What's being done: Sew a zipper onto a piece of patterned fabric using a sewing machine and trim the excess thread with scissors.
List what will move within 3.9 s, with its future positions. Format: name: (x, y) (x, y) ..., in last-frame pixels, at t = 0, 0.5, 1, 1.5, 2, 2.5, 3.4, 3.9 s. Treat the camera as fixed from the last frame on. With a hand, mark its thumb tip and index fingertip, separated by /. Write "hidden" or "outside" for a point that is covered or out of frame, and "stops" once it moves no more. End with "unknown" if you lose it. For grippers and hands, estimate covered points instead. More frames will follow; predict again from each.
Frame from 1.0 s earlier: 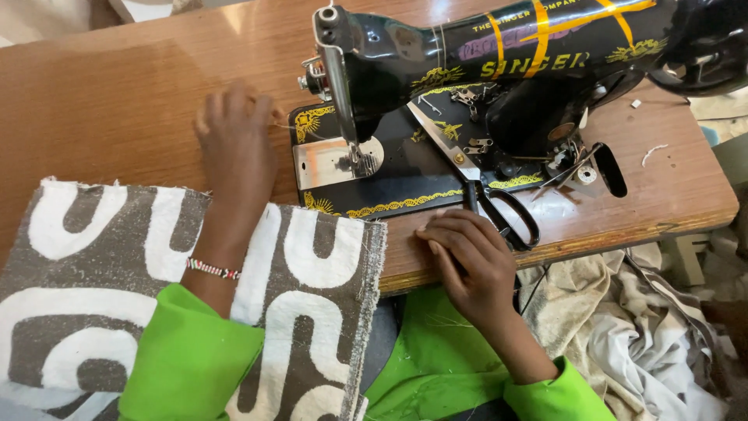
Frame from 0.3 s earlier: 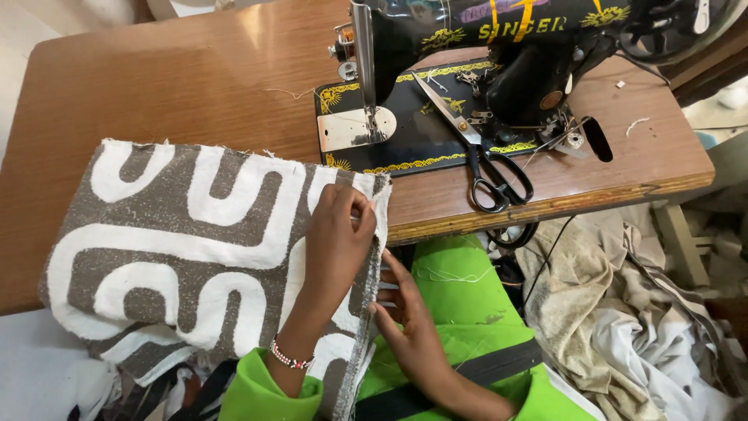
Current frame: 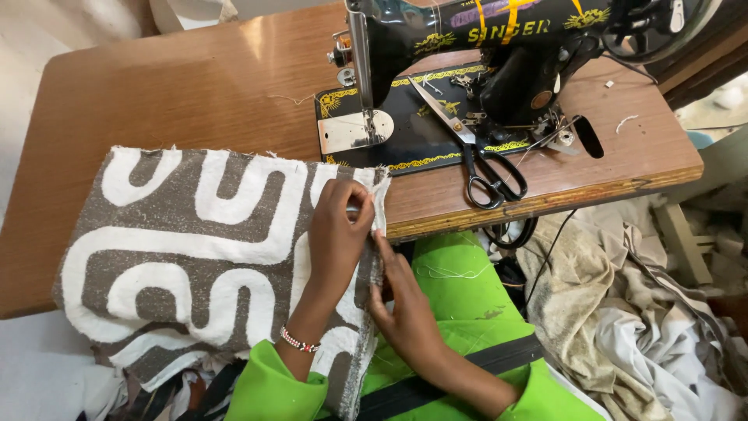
grey and white patterned fabric: (224, 267) (242, 261) (243, 260) (241, 259) (244, 256) (235, 251) (243, 253) (243, 253)
left hand: (369, 198)/(365, 205) (385, 194)/(400, 190) (393, 200)/(398, 182) (395, 202)/(392, 177) (396, 199)/(397, 184) (380, 177)/(386, 160) stops
right hand: (372, 292)/(380, 232) (390, 288)/(380, 247) (389, 285)/(408, 225) (380, 269)/(395, 233) (381, 280)/(394, 268) (397, 272)/(399, 244) (386, 293)/(400, 235) (387, 299)/(407, 221)

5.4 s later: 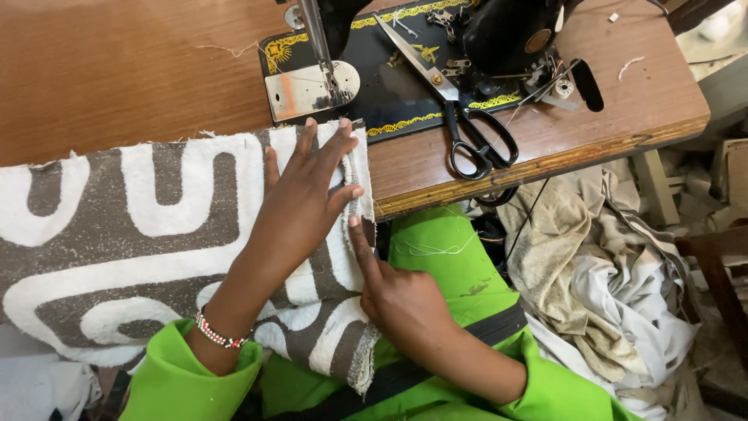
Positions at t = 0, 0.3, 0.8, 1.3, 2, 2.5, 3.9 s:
grey and white patterned fabric: (187, 255) (217, 248) (246, 239) (224, 255) (193, 268) (194, 269) (176, 249)
black zipper: (427, 363) (427, 363) (435, 354) (557, 297) (415, 325) (438, 300) (390, 247)
left hand: (359, 189)/(353, 134) (359, 188)/(357, 141) (364, 184)/(361, 139) (363, 195)/(360, 147) (370, 209)/(354, 145) (378, 210)/(358, 153) (341, 158)/(337, 114)
right hand: (377, 284)/(355, 227) (456, 275)/(439, 280) (517, 272)/(503, 268) (692, 196)/(684, 209) (383, 209)/(369, 169) (370, 200)/(371, 172) (369, 54)/(361, 70)

